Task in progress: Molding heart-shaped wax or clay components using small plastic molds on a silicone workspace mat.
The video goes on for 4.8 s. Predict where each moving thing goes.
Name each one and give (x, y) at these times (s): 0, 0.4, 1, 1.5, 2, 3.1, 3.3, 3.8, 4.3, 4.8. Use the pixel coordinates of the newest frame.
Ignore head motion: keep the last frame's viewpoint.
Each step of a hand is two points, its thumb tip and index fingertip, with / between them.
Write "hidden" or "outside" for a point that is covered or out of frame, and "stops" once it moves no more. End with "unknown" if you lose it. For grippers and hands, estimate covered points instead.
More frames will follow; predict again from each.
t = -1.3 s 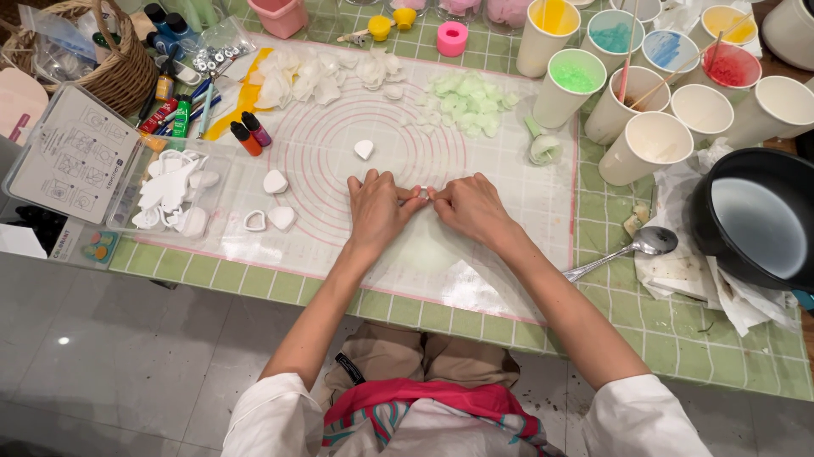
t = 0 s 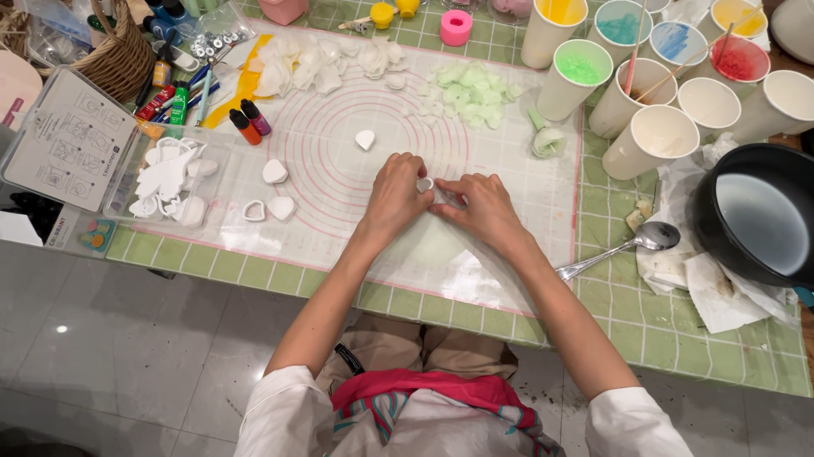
white heart-shaped outline cutter: (425, 185) (431, 174) (446, 180) (443, 181) (431, 179) (351, 179) stops
white heart-shaped mold half: hidden hidden (484, 198) (482, 199) (483, 193) (482, 194) (469, 187) (469, 181) (467, 181) (467, 169)
thin translucent wax petal: hidden hidden hidden hidden (442, 190) (446, 176) (447, 166) (454, 167) (461, 167) (467, 168)
left hand: (426, 194)/(420, 179) (434, 177)/(432, 162) (444, 179)/(444, 176) (442, 181)/(441, 179) (434, 176)/(437, 171) (436, 173)/(435, 169) (443, 165)/(444, 163) (468, 176)/(460, 172) (466, 171)/(458, 165) (372, 146)/(373, 125)
right hand: (432, 212)/(438, 186) (435, 208)/(442, 168) (452, 189)/(446, 165) (449, 192)/(443, 168) (451, 185)/(446, 183) (454, 183)/(445, 183) (484, 169)/(453, 161) (484, 168)/(463, 164) (483, 168)/(461, 160) (488, 164)/(467, 155)

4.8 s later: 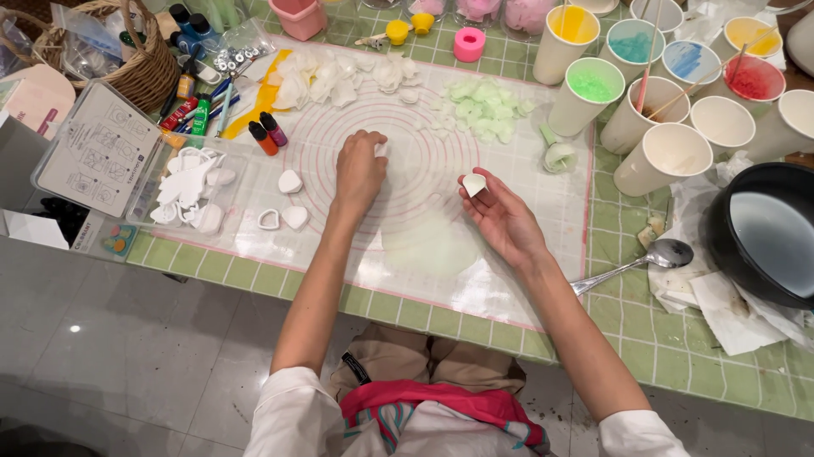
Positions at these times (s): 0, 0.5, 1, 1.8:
white heart-shaped mold half: (380, 149) (476, 179) (482, 182) (487, 185)
white heart-shaped mold half: (473, 184) (480, 184) (484, 187) (494, 188)
left hand: (380, 161)/(382, 141) (477, 196)/(489, 163) (480, 205)/(493, 166) (490, 181)/(498, 169)

